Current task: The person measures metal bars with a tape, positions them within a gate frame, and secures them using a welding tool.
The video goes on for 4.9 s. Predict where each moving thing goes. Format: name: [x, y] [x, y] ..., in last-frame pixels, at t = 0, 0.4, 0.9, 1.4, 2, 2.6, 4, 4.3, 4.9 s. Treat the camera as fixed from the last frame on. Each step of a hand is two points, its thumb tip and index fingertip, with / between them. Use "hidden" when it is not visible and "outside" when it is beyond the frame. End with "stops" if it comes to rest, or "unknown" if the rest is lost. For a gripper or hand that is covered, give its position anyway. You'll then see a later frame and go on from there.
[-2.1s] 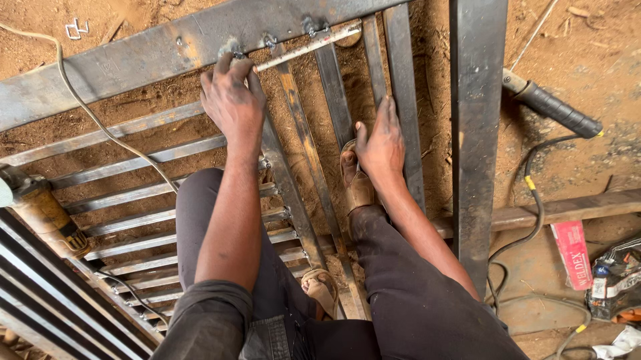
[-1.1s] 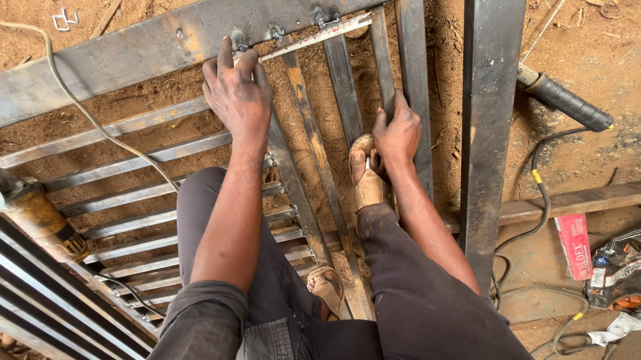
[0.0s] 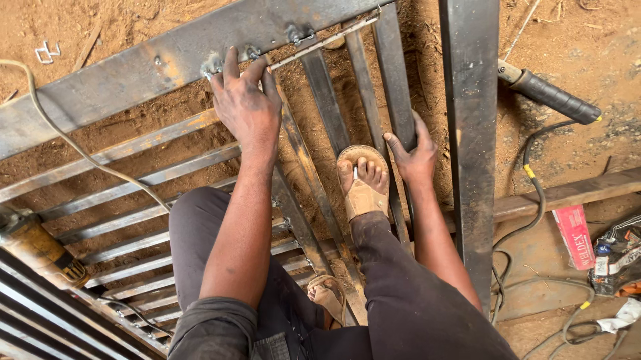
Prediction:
tape measure: [257, 74] [295, 53] [322, 48] [321, 46] [321, 46] [287, 73] [223, 99] [260, 86] [269, 81]
wide steel bar: [403, 125] [401, 123] [411, 121] stops
left hand: [267, 75]/[263, 66] [306, 54]/[303, 51] [328, 49]/[327, 44] [326, 46]/[326, 43] [325, 51]/[325, 42] [305, 66]/[303, 63] [240, 92]/[237, 87] [275, 79]/[273, 77] [282, 79]/[279, 72]
right hand: [386, 135]/[411, 110] [388, 136]/[412, 110] [398, 133]/[422, 107] [398, 131]/[424, 106] [398, 131]/[422, 106] [405, 121]/[432, 101] [366, 123]/[379, 107] stops

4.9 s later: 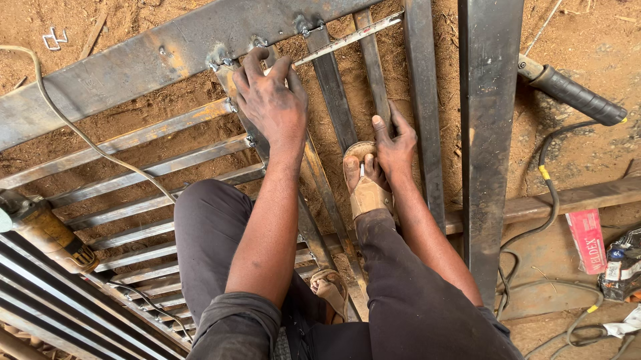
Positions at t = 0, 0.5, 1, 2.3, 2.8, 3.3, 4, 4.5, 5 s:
tape measure: [276, 74] [274, 74] [275, 72] [276, 71] [274, 70] [277, 66] [274, 60] [236, 83] [231, 82]
left hand: [291, 72]/[288, 65] [289, 72]/[288, 65] [289, 73]/[288, 64] [289, 73]/[289, 66] [288, 71]/[288, 64] [287, 69]/[289, 65] [288, 67]/[290, 64] [255, 91]/[254, 82] [248, 88]/[247, 83]

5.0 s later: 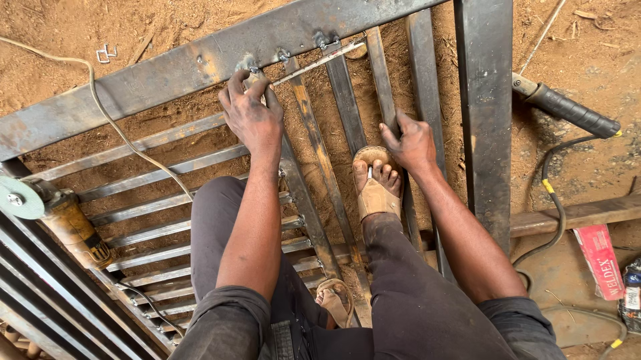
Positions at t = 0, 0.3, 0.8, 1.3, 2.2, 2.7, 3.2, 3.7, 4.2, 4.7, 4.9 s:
tape measure: [255, 86] [255, 86] [255, 84] [255, 85] [296, 72] [296, 72] [296, 71] [296, 70] [255, 86] [256, 83] [249, 89]
left hand: [269, 92]/[269, 87] [269, 91]/[268, 87] [270, 89]/[268, 84] [268, 89]/[268, 83] [306, 73]/[307, 69] [306, 72]/[307, 70] [305, 73]/[307, 68] [306, 73]/[307, 68] [269, 92]/[269, 87] [269, 87]/[268, 82] [264, 79]/[258, 71]

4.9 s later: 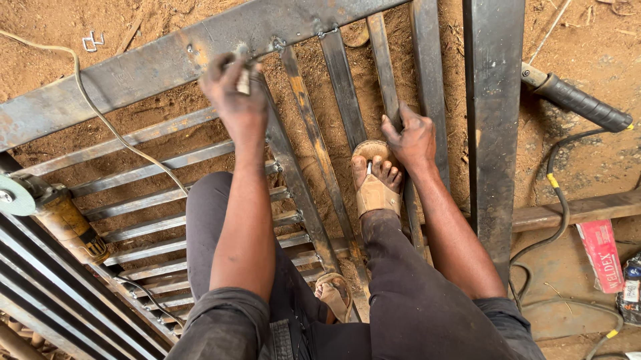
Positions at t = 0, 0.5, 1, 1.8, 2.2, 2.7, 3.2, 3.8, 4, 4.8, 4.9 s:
tape measure: [241, 79] [194, 69] [212, 86] stops
welding electrode holder with black handle: [575, 100] [575, 100] [575, 100] [575, 100] [575, 100] [575, 100] [575, 100] [575, 100] [575, 100] [559, 113] [558, 105]
left hand: [258, 68]/[251, 60] [211, 59]/[176, 37] [377, 89]/[361, 74] [384, 79]/[381, 84] [383, 75]/[386, 82] [383, 80]/[384, 80] [383, 78]/[382, 77] [382, 76]/[382, 80] [383, 76]/[383, 80] [382, 86]/[373, 81] [384, 87]/[381, 87]
right hand: [390, 116]/[401, 99] [389, 115]/[401, 98] [388, 117]/[399, 99] [406, 67]/[412, 50] [374, 14]/[372, 29] [374, 14]/[371, 25] [375, 12]/[371, 27] [373, 16]/[369, 29] [373, 15]/[374, 27] [541, 121]/[570, 106] [544, 116]/[570, 108]

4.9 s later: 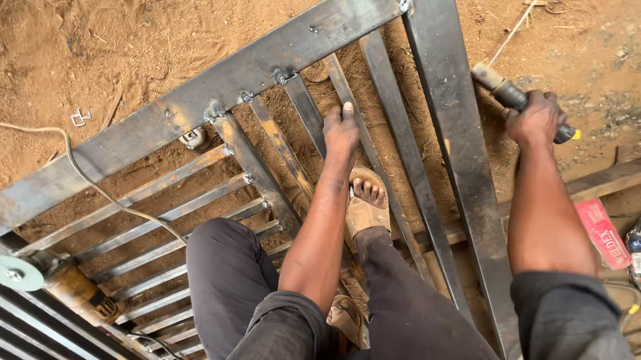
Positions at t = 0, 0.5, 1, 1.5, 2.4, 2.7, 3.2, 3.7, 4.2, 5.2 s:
welding electrode holder with black handle: [521, 101] [477, 167] [436, 202] [428, 198] [427, 202] [426, 200] [529, 112] [502, 95] stops
left hand: [353, 113]/[351, 113] [355, 118]/[345, 105] [350, 111]/[343, 103] [350, 105]/[349, 106] [348, 98]/[352, 107] [348, 99]/[344, 102] [352, 109]/[344, 105] [264, 140]/[257, 131] [214, 135]/[204, 141] [208, 134]/[184, 153]
right hand: [510, 113]/[532, 102] [431, 198]/[482, 143] [408, 231]/[440, 184] [401, 229]/[432, 183] [402, 232]/[431, 190] [400, 232]/[430, 188] [502, 143]/[550, 116] [490, 112]/[509, 87] [496, 110]/[513, 89] [503, 106]/[517, 88]

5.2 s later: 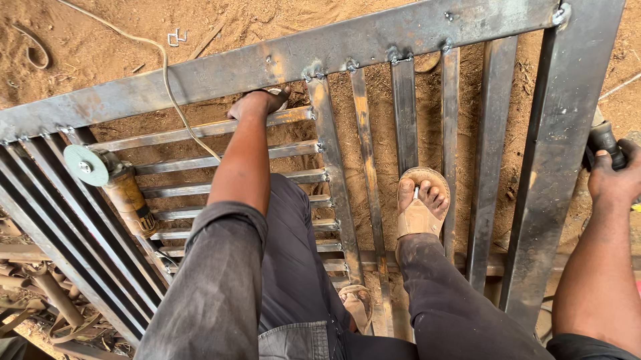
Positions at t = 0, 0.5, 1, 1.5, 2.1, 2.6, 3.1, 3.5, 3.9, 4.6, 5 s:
tape measure: [276, 97] [274, 98] [272, 98] [270, 99] [270, 103] [424, 130] [261, 146] [21, 228] [72, 225] [402, 155] [408, 92]
welding electrode holder with black handle: [606, 146] [607, 145] [607, 146] [619, 158] stops
left hand: [291, 91]/[259, 102] [287, 107]/[267, 104] [289, 101]/[274, 105] [272, 101]/[255, 97] [274, 110]/[264, 92] [417, 140]/[405, 89] [225, 141]/[223, 136] [98, 208]/[90, 196] [73, 222]/[51, 202] [396, 140]/[392, 133] [402, 85]/[400, 79]
right hand: [602, 154]/[626, 140] [599, 152]/[624, 141] [605, 155]/[626, 144] [637, 161]/outside [390, 170]/[394, 148] [426, 132]/[408, 111] [273, 166]/[270, 130] [22, 225]/[18, 197] [35, 184]/[36, 170] [463, 133]/[471, 127] [465, 115]/[514, 108]

